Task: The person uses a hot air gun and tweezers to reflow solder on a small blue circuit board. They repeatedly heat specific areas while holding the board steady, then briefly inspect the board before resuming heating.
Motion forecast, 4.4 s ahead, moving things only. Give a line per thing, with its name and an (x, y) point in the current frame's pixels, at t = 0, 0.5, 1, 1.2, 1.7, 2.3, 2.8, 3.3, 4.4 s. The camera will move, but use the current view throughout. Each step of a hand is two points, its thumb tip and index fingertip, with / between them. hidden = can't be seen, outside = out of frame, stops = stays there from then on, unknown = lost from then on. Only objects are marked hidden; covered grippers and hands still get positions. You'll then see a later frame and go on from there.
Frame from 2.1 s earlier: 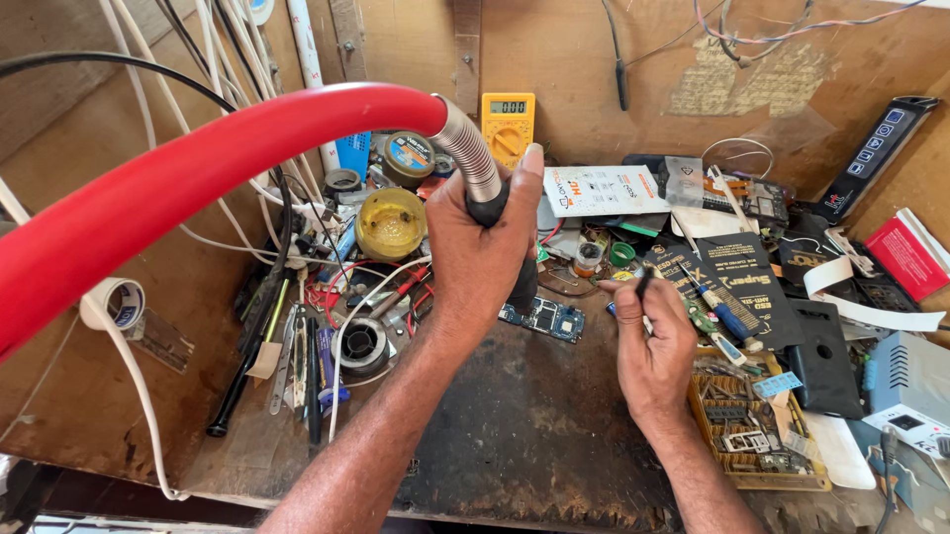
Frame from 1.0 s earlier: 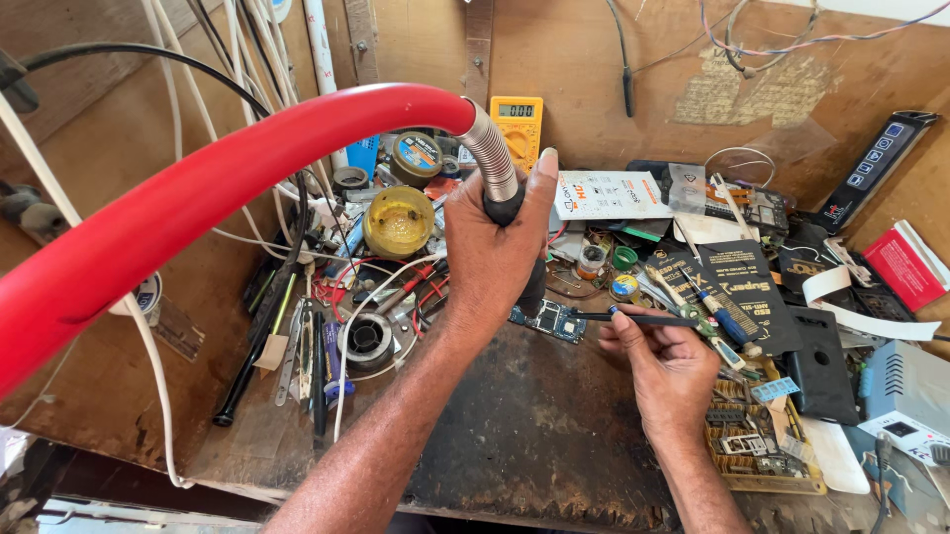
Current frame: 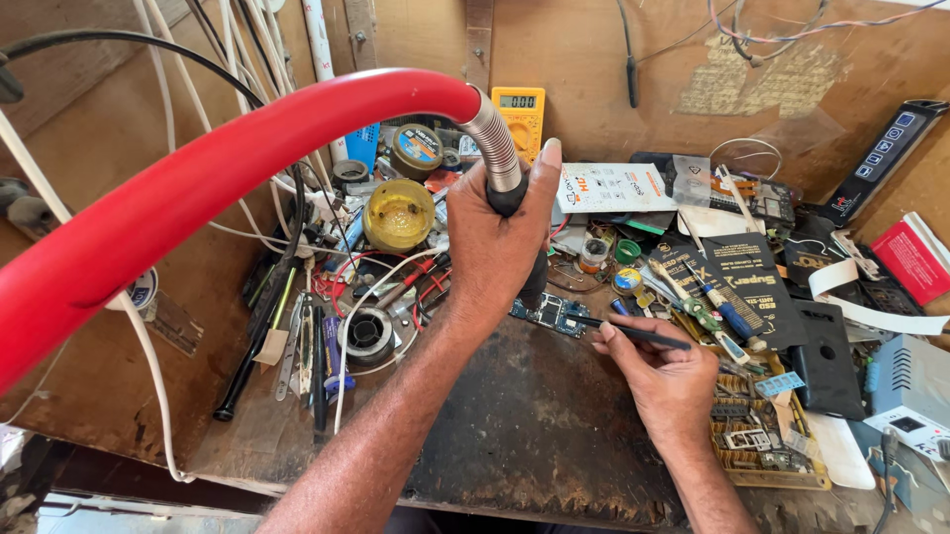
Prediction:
black tweezers: (632, 332) (627, 334) (631, 331) (629, 332) (626, 333) (626, 335) (626, 350) stops
left hand: (554, 154)/(541, 202) (549, 156)/(541, 200) (549, 156)/(541, 200) (554, 154)/(542, 200) (552, 154)/(540, 201) (548, 154)/(537, 198) (550, 155)/(539, 199) (535, 153)/(525, 196) (534, 156)/(525, 197)
right hand: (610, 331)/(611, 318) (606, 336)/(607, 314) (610, 329)/(608, 312) (607, 332)/(609, 316) (604, 335)/(608, 318) (602, 336)/(605, 320) (603, 348)/(608, 343) stops

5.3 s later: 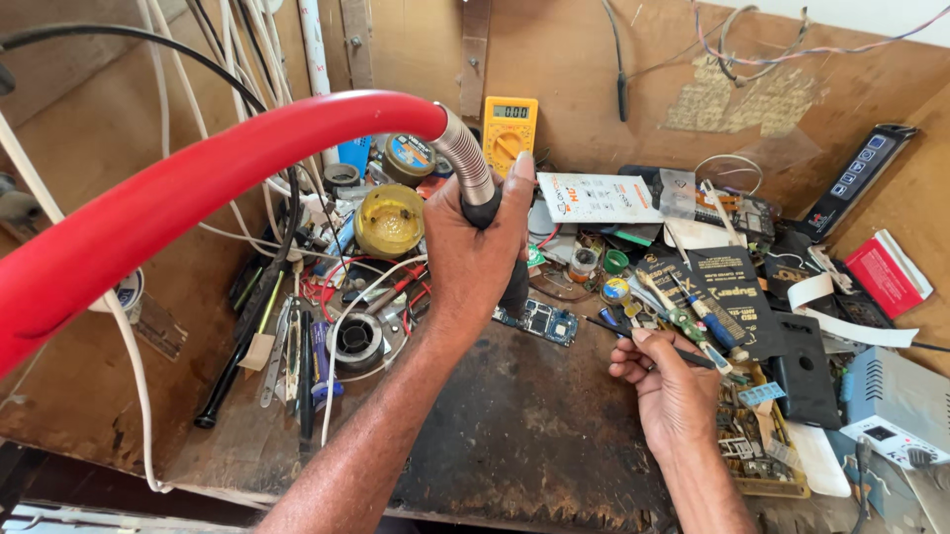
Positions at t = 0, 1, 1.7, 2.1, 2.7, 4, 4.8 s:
black tweezers: (650, 343) (657, 313) (651, 315) (634, 331) (611, 327) (605, 325) (602, 325)
right hand: (645, 335)/(642, 340) (679, 321)/(674, 327) (671, 319)/(667, 322) (619, 323)/(617, 320) (586, 323)/(584, 313) stops

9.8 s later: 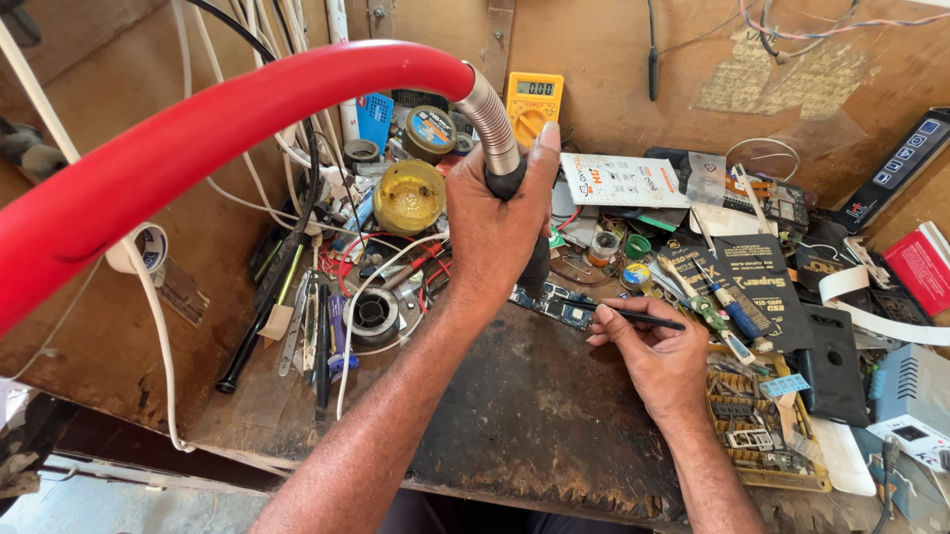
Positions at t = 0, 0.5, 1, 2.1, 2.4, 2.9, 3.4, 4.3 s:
hot air gun with red hose: (505, 181) (527, 176) (529, 178) (530, 178) (529, 177) (525, 173) (528, 167) (531, 169)
left hand: (554, 138)/(543, 184) (576, 137)/(556, 188) (578, 139)/(562, 187) (579, 138)/(562, 189) (578, 139)/(561, 189) (576, 133)/(558, 184) (578, 128)/(563, 180) (581, 129)/(566, 182)

